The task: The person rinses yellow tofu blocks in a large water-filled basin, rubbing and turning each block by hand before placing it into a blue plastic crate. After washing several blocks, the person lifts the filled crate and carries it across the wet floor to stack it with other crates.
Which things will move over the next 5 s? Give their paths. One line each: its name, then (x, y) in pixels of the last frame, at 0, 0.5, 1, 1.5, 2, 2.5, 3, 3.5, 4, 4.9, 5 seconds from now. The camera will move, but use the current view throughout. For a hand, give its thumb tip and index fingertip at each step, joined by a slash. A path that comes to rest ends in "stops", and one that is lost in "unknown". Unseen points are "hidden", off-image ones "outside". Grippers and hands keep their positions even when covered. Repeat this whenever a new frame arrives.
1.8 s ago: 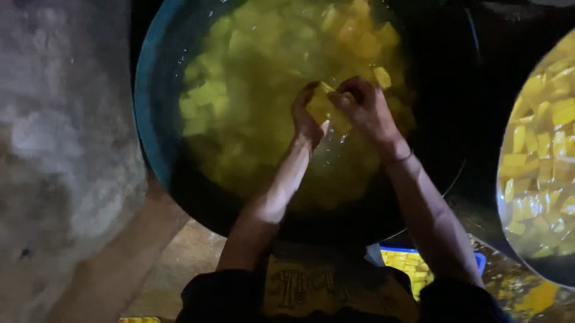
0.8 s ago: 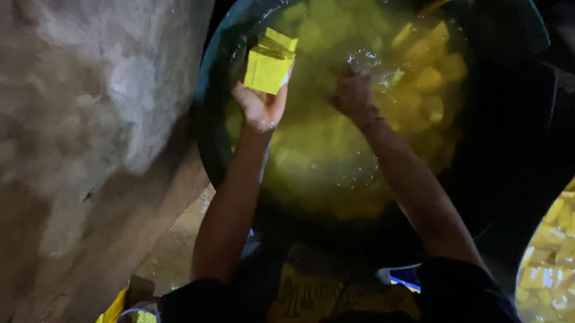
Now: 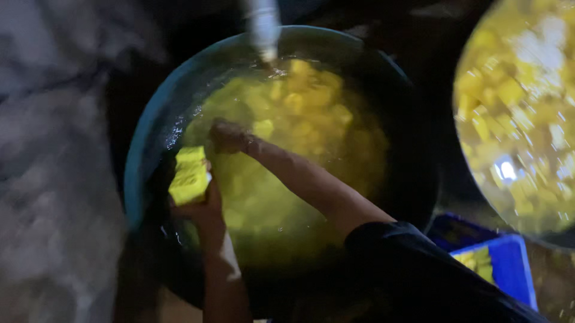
stack of yellow tofu blocks: (190, 176) (253, 163) (363, 220) outside (406, 321) (408, 311) (394, 299) hidden hidden hidden hidden
left hand: (166, 194)/(177, 166) (235, 146)/(244, 135) (331, 161)/(343, 148) (483, 302)/(451, 273) (433, 276)/(418, 251) (388, 315)/(388, 296) (408, 318)/(410, 288) outside/(428, 318) (248, 226)/(255, 205) (270, 193)/(271, 178) (277, 172)/(274, 157)
right hand: (200, 145)/(202, 130) (306, 172)/(289, 145) (351, 209)/(376, 176) outside/(480, 311) (393, 287)/(416, 305) (410, 273)/(417, 272) (421, 284)/(422, 280) (401, 278)/(398, 272) (289, 233)/(285, 226) (286, 171)/(295, 168) (269, 137)/(280, 133)

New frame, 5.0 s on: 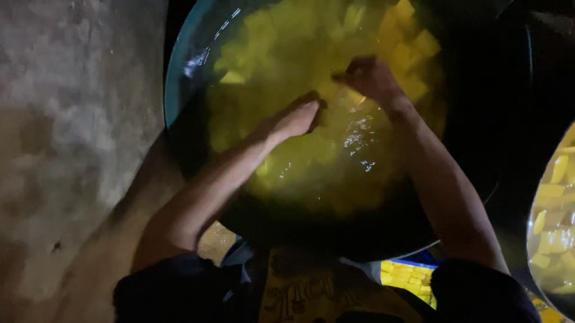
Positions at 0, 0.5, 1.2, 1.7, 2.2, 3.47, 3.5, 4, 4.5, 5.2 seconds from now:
stack of yellow tofu blocks: hidden hidden (326, 87) (257, 66) (228, 68) (436, 217) (441, 240) (392, 277) (384, 257) hidden
left hand: (315, 118)/(318, 102) (334, 85)/(331, 69) (311, 63)/(327, 58) (229, 55)/(243, 34) (186, 79)/(212, 44) (436, 180)/(450, 186) (451, 200)/(462, 205) (450, 276)/(450, 252) (325, 137)/(324, 117) (283, 141)/(283, 123)
right hand: (330, 78)/(342, 79) (327, 16)/(337, 20) (335, 86)/(341, 74) (256, 61)/(261, 56) (236, 103)/(223, 77) (422, 243)/(495, 211) (429, 268)/(497, 224) (412, 272)/(404, 263) (387, 238)/(388, 242) (305, 161)/(303, 146)

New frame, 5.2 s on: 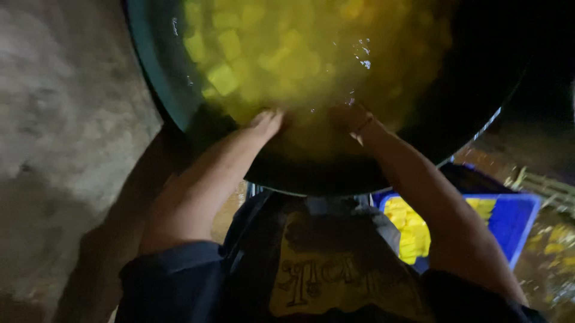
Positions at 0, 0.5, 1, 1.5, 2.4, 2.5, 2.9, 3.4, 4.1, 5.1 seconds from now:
stack of yellow tofu blocks: hidden hidden hidden outside (341, 32) (341, 30) (343, 25) (315, 6) (466, 142) (402, 223)
left hand: (299, 103)/(296, 85) (291, 56)/(277, 41) (281, 16)/(264, 12) outside (328, 24)/(342, 13) (324, 20)/(343, 12) (324, 22)/(339, 17) outside (468, 101)/(482, 95) (340, 62)/(333, 55)
right hand: (326, 120)/(320, 105) (326, 26)/(321, 27) outside outside (224, 53)/(205, 43) (221, 35)/(206, 16) (192, 1)/outside outside (462, 174)/(479, 111) (398, 202)/(425, 209)

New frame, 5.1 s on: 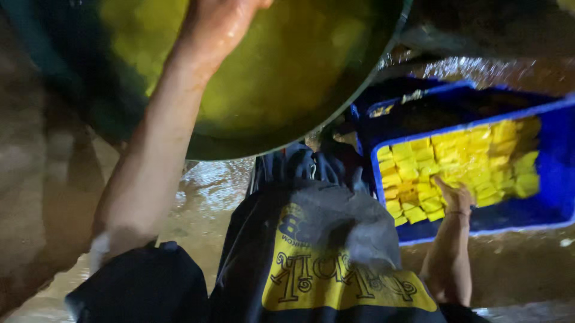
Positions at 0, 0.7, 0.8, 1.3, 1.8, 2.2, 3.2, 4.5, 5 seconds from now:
stack of yellow tofu blocks: hidden hidden hidden outside outside outside outside outside (499, 152)
left hand: (277, 11)/(270, 6) (284, 76)/(280, 66) (284, 74)/(282, 66) outside outside outside outside outside (518, 52)/(516, 24)
right hand: (439, 158)/(480, 159) (339, 27)/(336, 5) (345, 25)/(340, 3) outside outside outside outside (284, 2)/outside (523, 150)/(514, 137)

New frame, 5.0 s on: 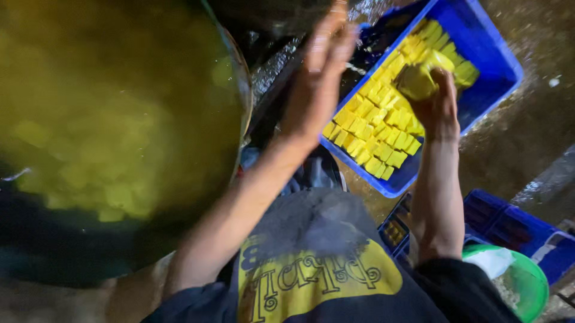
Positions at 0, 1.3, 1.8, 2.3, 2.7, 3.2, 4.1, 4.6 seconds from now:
yellow tofu block: hidden hidden (157, 105) (105, 90) (59, 77) (37, 88) (80, 132) (123, 76)
broken yellow tofu pieces: hidden hidden hidden hidden outside (36, 50) hidden hidden
left hand: (348, 32)/(342, 0) (211, 101)/(205, 90) (142, 93)/(150, 79) (57, 21)/(70, 15) (66, 77)/(52, 58) (46, 96)/(26, 77) (96, 139)/(73, 121) (147, 82)/(127, 64)
right hand: (438, 66)/(426, 57) (202, 80)/(194, 59) (150, 39)/(144, 14) outside outside (22, 45)/(19, 46) (195, 47)/(178, 31) (115, 52)/(102, 32)

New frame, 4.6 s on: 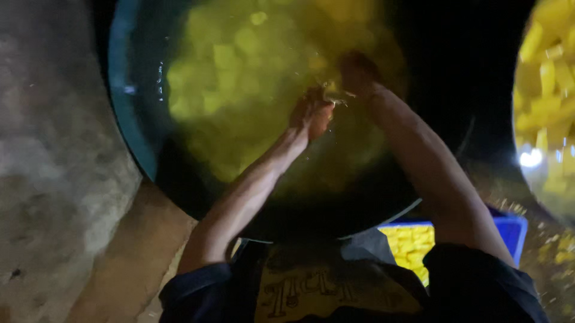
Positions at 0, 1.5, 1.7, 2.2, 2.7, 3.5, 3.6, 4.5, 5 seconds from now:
yellow tofu block: (325, 95) (269, 60) (253, 65) (260, 99) (241, 94) (235, 89) (246, 91) (264, 99) (275, 104)
broken yellow tofu block: hidden (284, 63) (302, 71) (341, 99) outside hidden hidden hidden hidden
left hand: (334, 112)/(337, 93) (251, 56)/(267, 49) (238, 59)/(245, 57) (273, 106)/(267, 89) (250, 101)/(255, 83) (232, 92)/(240, 71) (245, 92)/(252, 72) (312, 145)/(312, 128) (288, 96)/(291, 79)
right hand: (331, 76)/(337, 60) (306, 65)/(279, 51) (307, 56)/(288, 60) (343, 87)/(331, 81) outside (457, 315)/(454, 312) (484, 298)/(486, 289) (354, 103)/(354, 91) (306, 76)/(301, 63)

